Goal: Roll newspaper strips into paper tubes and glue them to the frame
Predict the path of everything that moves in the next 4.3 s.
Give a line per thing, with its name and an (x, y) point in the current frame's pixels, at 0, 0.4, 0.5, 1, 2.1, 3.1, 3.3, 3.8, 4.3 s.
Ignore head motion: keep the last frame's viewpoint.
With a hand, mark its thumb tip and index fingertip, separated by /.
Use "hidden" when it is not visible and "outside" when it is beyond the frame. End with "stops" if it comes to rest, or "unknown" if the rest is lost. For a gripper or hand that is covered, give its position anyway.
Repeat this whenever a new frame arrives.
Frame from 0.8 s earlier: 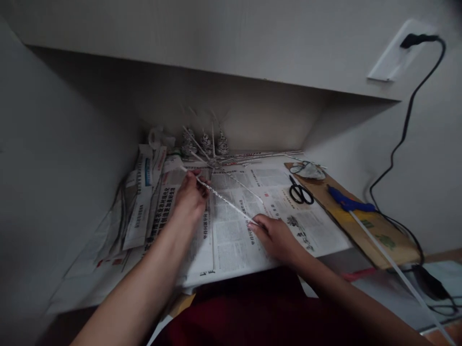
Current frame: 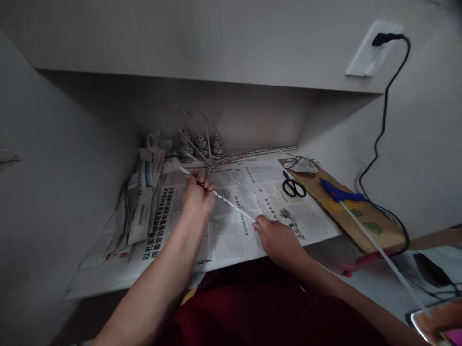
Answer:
rolled newspaper tube: (232, 205) (247, 216) (245, 214) (233, 202) (232, 201) (249, 211) (250, 212) (255, 214) (251, 212)
left hand: (188, 172)/(197, 173) (193, 170)/(202, 172) (193, 167)/(202, 170) (192, 175)/(199, 176) (198, 173)/(205, 174) (219, 178)/(224, 177) (220, 179)/(225, 177) (223, 179)/(228, 178) (228, 181)/(229, 181)
right hand: (256, 226)/(257, 233) (254, 214)/(254, 230) (251, 212)/(252, 227) (232, 204)/(234, 209) (226, 199)/(230, 209) (231, 192)/(233, 204) (233, 191)/(236, 203) (233, 191)/(235, 205) (234, 179)/(237, 179)

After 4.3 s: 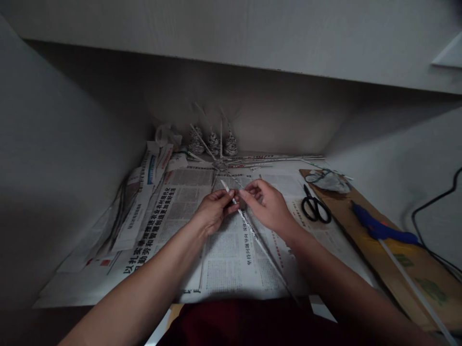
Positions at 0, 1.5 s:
rolled newspaper tube: (257, 238) (267, 254)
left hand: (234, 192)/(235, 193) (242, 204)/(241, 198)
right hand: (241, 193)/(245, 193) (383, 231)/(378, 222)

